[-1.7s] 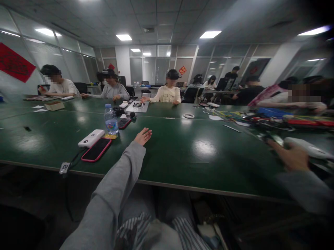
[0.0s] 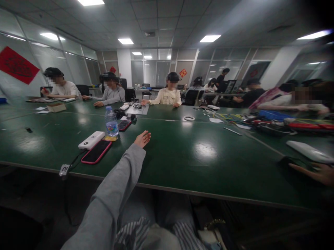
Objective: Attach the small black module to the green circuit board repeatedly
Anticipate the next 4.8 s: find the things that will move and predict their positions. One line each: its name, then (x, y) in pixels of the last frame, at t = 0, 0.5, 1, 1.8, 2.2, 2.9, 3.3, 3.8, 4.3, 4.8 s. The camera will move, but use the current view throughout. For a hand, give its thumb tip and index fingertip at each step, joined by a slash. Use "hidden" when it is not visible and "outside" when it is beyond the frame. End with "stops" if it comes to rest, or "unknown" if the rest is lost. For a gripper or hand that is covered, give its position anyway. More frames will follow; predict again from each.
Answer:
small black module casing: hidden hidden (154, 142) (155, 139) (157, 134) (157, 134) stops
left hand: (147, 131)/(148, 131) (148, 131)/(149, 131) (151, 134)/(151, 132) (149, 129)/(150, 131) (154, 133)/(154, 133) (155, 136)/(154, 133) stops

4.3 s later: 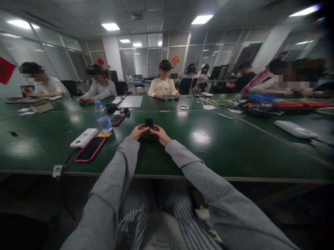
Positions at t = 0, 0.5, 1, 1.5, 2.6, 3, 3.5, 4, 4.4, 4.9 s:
green circuit board: hidden hidden hidden hidden (149, 124) (147, 126) (147, 128) (145, 127) (143, 127) (142, 127)
small black module casing: (149, 127) (149, 128) (147, 128) (149, 127) (148, 127) (147, 129) (145, 128) (148, 128) (147, 128) (155, 121)
left hand: (148, 128)/(147, 124) (148, 128)/(147, 124) (149, 129)/(147, 124) (149, 129)/(147, 123) (146, 123)/(149, 125) (144, 123)/(145, 124) (145, 123)/(146, 123) (143, 121)/(150, 125) (141, 121)/(148, 125) (134, 122)/(145, 122)
right hand: (151, 130)/(152, 125) (150, 131)/(152, 126) (149, 132)/(151, 126) (150, 130)/(152, 126) (151, 132)/(149, 123) (154, 123)/(157, 118) (151, 126)/(151, 126) (146, 133)/(150, 124) (146, 132)/(149, 124) (154, 126)/(159, 117)

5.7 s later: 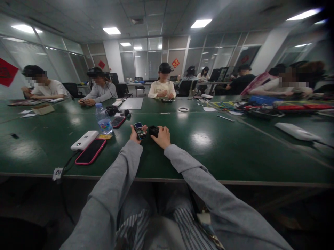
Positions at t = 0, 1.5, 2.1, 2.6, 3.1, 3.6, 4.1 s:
green circuit board: (139, 131) (138, 131) (138, 131) (138, 131) (137, 131) (138, 129) (152, 127)
small black module casing: (154, 131) (156, 130) (168, 127) (206, 134) (281, 147) stops
left hand: (132, 125)/(143, 124) (131, 126)/(141, 124) (131, 126)/(141, 124) (131, 126)/(141, 124) (131, 126)/(141, 123) (131, 124)/(143, 125) (139, 121)/(148, 123)
right hand: (153, 135)/(159, 127) (158, 132)/(159, 127) (170, 131)/(176, 123) unknown

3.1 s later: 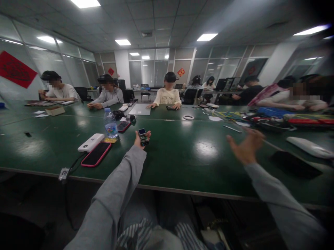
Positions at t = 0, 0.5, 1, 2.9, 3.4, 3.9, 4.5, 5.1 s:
green circuit board: (143, 137) (144, 134) (158, 134) hidden hidden hidden (151, 138) (151, 138)
small black module casing: (295, 165) (295, 165) (295, 165) (295, 165) hidden hidden (150, 142) (150, 143)
left hand: (137, 131)/(147, 129) (137, 130)/(149, 131) (145, 127)/(154, 129) (145, 130)/(149, 130) (144, 129)/(148, 130) (144, 130)/(148, 131) stops
right hand: (215, 134)/(227, 126) (145, 145)/(144, 135) (155, 139)/(160, 130) unknown

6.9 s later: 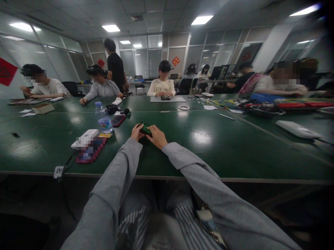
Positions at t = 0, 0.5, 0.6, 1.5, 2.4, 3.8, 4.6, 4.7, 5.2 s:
small black module casing: (145, 132) (145, 131) (145, 130) (147, 130) (146, 129) (150, 125) stops
left hand: (144, 125)/(143, 123) (144, 124)/(143, 122) (145, 123)/(144, 122) (148, 126)/(142, 122) (147, 126)/(143, 121) (150, 129)/(148, 125) stops
right hand: (147, 135)/(148, 129) (148, 134)/(148, 128) (149, 133)/(149, 127) (147, 134)/(150, 125) (148, 133)/(148, 126) (156, 125)/(152, 128) (151, 129)/(151, 126) stops

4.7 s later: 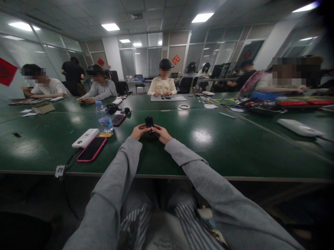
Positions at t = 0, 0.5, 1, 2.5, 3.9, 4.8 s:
small black module casing: (150, 125) (150, 126) (151, 127) (149, 127) (150, 127) (144, 128)
left hand: (150, 129)/(148, 124) (150, 130)/(148, 125) (150, 128)/(148, 124) (150, 128)/(147, 125) (147, 123)/(147, 123) (138, 123)/(150, 125)
right hand: (152, 128)/(152, 125) (152, 129)/(152, 125) (152, 128)/(153, 126) (151, 130)/(152, 126) (152, 127)/(153, 126) (144, 129)/(149, 124)

